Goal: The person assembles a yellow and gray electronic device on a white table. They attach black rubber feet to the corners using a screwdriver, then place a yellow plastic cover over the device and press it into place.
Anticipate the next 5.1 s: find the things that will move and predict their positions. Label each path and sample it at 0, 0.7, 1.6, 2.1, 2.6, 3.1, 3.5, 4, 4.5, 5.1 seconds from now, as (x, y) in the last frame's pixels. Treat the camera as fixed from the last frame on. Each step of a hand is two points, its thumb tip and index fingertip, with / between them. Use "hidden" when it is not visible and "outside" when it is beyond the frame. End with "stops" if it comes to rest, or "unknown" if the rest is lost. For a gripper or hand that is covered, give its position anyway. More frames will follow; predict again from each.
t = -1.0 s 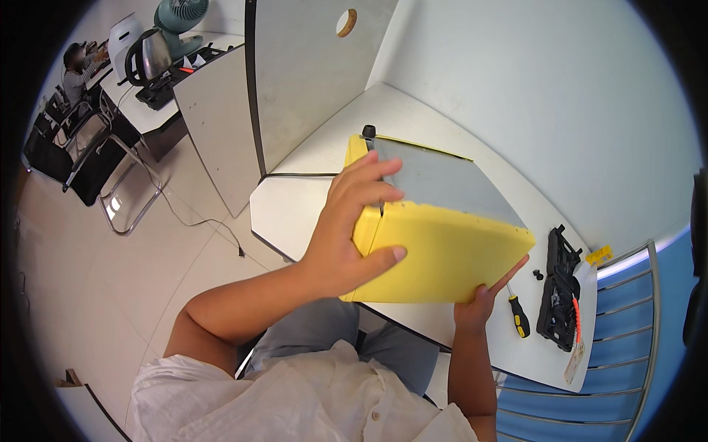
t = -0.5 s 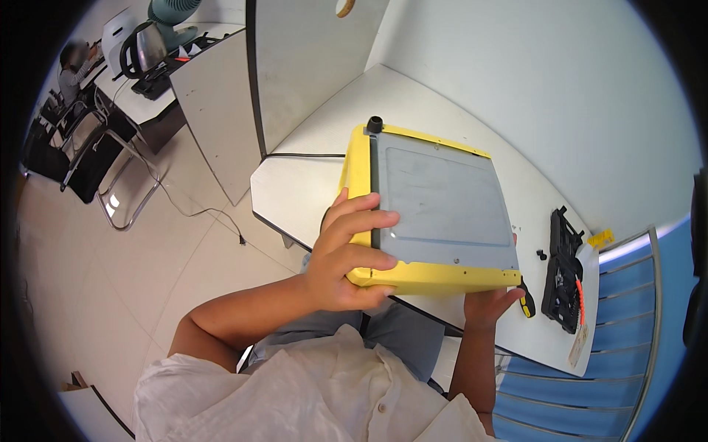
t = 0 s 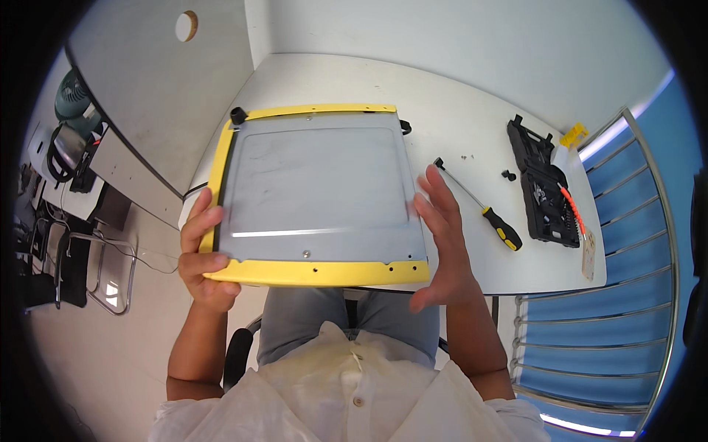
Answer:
yellow and gray electronic device: (319, 196) (321, 194) (319, 195) (320, 193) (314, 197) (313, 198) (312, 196) (314, 194) (314, 195) (297, 188)
left hand: (236, 291)/(223, 258) (225, 301)/(216, 269) (217, 273)/(214, 262) (210, 275)/(223, 264) (323, 291)/(319, 259) (373, 291)/(371, 260) (360, 288)/(366, 261) (370, 297)/(329, 221) (357, 288)/(328, 225) (356, 275)/(355, 221)
right hand: (404, 317)/(419, 193) (398, 288)/(397, 224) (415, 305)/(384, 218) (416, 291)/(382, 227) (410, 294)/(380, 237) (411, 309)/(381, 230) (404, 307)/(385, 229) (397, 305)/(371, 224) (404, 309)/(378, 224) (393, 319)/(375, 225)

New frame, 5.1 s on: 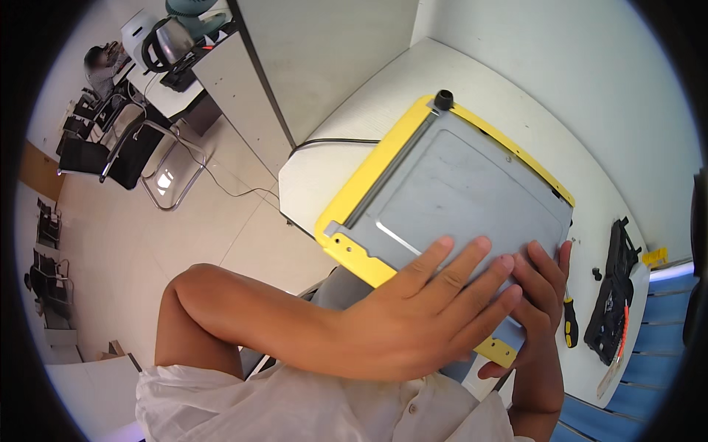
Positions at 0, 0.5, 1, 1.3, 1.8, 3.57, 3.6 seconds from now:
yellow and gray electronic device: (456, 219) (453, 216) (473, 235) (477, 237) (480, 241) (472, 237) (471, 237)
left hand: (473, 335)/(500, 287) (462, 325)/(489, 284) (454, 337)/(466, 271) (442, 317)/(468, 273) (455, 355)/(471, 271) (482, 373)/(494, 269) (482, 373)/(493, 269)
right hand: (478, 384)/(511, 295) (480, 385)/(511, 298) (489, 381)/(510, 294) (488, 380)/(510, 294) (484, 378)/(513, 294) (464, 369)/(511, 291) (465, 369)/(511, 292)

